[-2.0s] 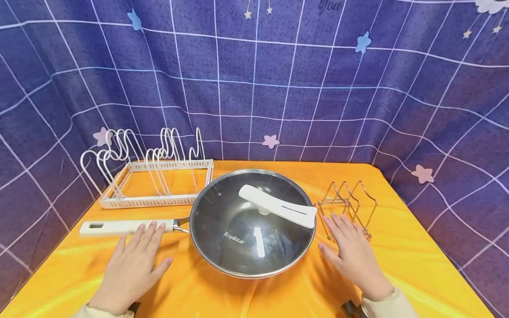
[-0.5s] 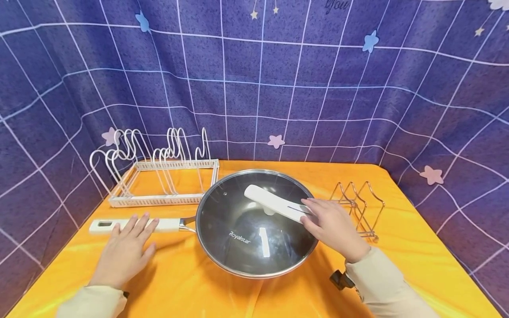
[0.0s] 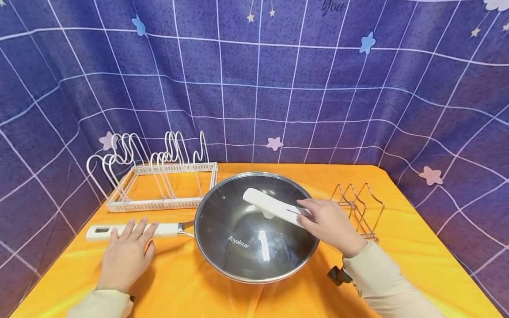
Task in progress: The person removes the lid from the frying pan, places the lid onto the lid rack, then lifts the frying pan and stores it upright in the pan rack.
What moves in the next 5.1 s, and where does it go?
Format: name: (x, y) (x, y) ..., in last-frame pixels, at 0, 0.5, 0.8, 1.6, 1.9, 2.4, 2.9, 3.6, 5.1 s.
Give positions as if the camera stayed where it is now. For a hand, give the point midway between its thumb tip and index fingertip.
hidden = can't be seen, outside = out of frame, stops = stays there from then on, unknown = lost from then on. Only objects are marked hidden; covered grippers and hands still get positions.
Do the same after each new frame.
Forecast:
right hand: (292, 208) (285, 215) (283, 214) (282, 213) (283, 214) (283, 214) (282, 215) (285, 217) (294, 211)

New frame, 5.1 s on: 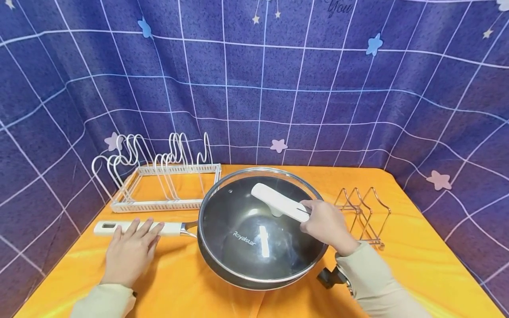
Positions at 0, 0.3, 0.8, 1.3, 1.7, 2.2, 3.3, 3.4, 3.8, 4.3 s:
glass lid with white handle: (263, 224) (270, 222) (271, 218) (276, 208) (278, 196) (282, 181) (304, 153) (309, 151) (342, 148) (378, 160)
left hand: (155, 232) (156, 231) (156, 231) (156, 231) (156, 232) (155, 232) (157, 229) (156, 231) (155, 233) (178, 218)
right hand: (297, 215) (303, 215) (307, 210) (311, 202) (311, 192) (317, 183) (342, 174) (348, 171) (385, 161) (422, 167)

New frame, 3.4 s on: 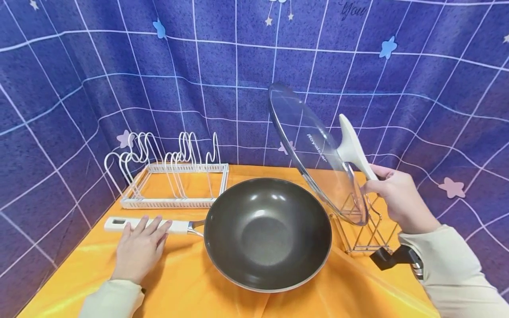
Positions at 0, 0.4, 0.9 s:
glass lid with white handle: (319, 154) (352, 152) (389, 165)
left hand: (164, 229) (163, 230) (186, 217)
right hand: (358, 175) (397, 166) (436, 173)

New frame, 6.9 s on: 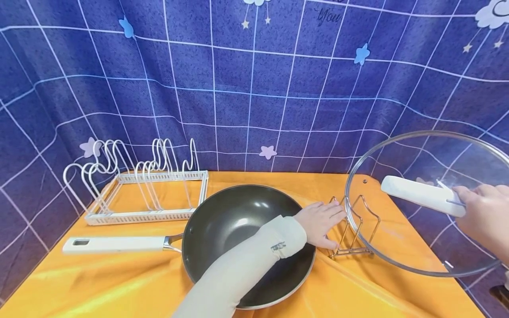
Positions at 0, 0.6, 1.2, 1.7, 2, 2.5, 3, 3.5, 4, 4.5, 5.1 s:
glass lid with white handle: hidden hidden (428, 211) (426, 211) (425, 212) (425, 211) (423, 210) (420, 209) (419, 208) (418, 207) (414, 205)

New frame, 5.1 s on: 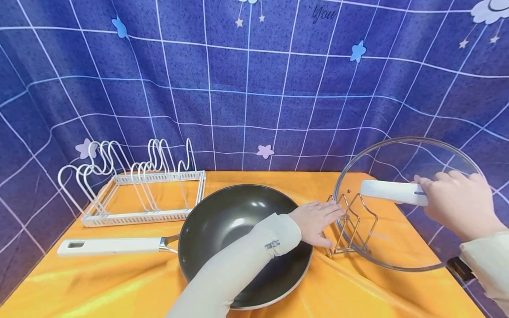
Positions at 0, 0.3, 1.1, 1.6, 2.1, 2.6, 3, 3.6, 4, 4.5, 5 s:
black frying pan with white handle: (245, 244) (245, 244) (245, 244) (245, 244) (245, 244) (245, 244) (245, 244) (248, 247) (248, 246) (248, 243) (249, 227)
left hand: (334, 228) (334, 228) (337, 228) (305, 225) (240, 218) (175, 226) (150, 236) (124, 255) (120, 254) (119, 249) (125, 244)
right hand: (418, 191) (416, 190) (410, 194) (371, 208) (328, 226) (310, 233) (306, 234) (303, 239) (302, 244) (304, 242) (302, 220)

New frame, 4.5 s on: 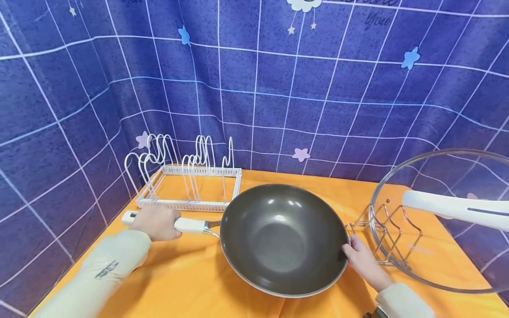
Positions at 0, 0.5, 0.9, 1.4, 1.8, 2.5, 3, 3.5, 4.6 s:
black frying pan with white handle: (284, 239) (285, 224) (287, 217) (287, 214) (285, 213) (287, 210) (289, 207) stops
left hand: (169, 229) (174, 225) (179, 226) (181, 226) (181, 230) (175, 236) (184, 243) (183, 248) (179, 260)
right hand: (338, 247) (338, 225) (338, 216) (335, 210) (333, 213) (336, 218) (339, 210) unknown

